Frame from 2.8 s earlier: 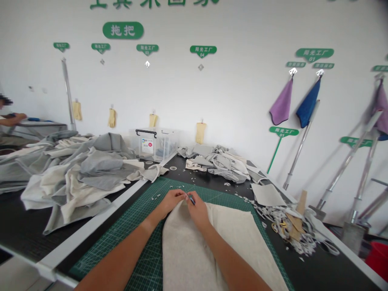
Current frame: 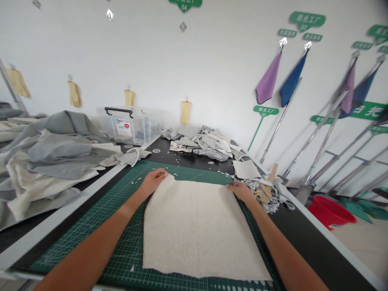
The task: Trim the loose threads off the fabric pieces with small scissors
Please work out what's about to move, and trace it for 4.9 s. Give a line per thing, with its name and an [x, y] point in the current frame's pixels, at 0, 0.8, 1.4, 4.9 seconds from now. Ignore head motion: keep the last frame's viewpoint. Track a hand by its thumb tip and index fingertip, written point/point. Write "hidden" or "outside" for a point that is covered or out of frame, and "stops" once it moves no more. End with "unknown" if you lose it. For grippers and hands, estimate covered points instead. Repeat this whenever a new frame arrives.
small blue thread scissors: [234, 184] [266, 147] [323, 94] [212, 182]
cream fabric piece: [199, 226] [203, 171] [207, 142] [95, 167]
left hand: [168, 174]/[168, 176] [156, 134]/[157, 135] [127, 69]/[125, 72] [187, 150]/[188, 147]
right hand: [229, 186]/[233, 190] [254, 148]/[256, 152] [295, 97]/[303, 105] [209, 180]/[207, 182]

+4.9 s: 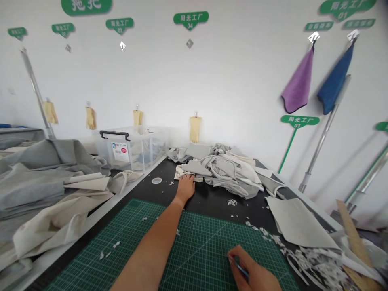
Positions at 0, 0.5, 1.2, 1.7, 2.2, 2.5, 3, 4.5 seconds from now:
small blue thread scissors: [241, 268] [240, 268] [239, 268] [242, 270] outside outside outside outside
cream fabric piece: [187, 170] [187, 169] [183, 156] outside outside outside outside outside
left hand: [194, 182]/[196, 177] [193, 177]/[193, 175] [178, 141]/[177, 141] [197, 271]/[206, 269] outside/[191, 278] outside outside outside

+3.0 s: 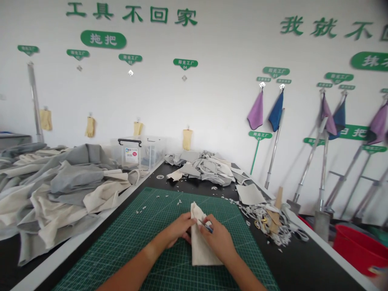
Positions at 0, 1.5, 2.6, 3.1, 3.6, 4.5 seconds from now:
small blue thread scissors: [208, 227] [212, 224] [208, 226] [217, 227] [226, 220] [243, 207]
cream fabric piece: [202, 238] [204, 240] [206, 239] [199, 232] [202, 229] [205, 208]
left hand: [199, 219]/[202, 219] [199, 217]/[201, 221] [200, 218]/[203, 218] [188, 210]/[187, 212] [176, 208]/[175, 206] [175, 199]/[179, 199]
right hand: [203, 226]/[205, 226] [207, 223]/[208, 224] [201, 226]/[201, 234] [212, 227]/[216, 232] [222, 222]/[227, 231] [235, 204]/[235, 213]

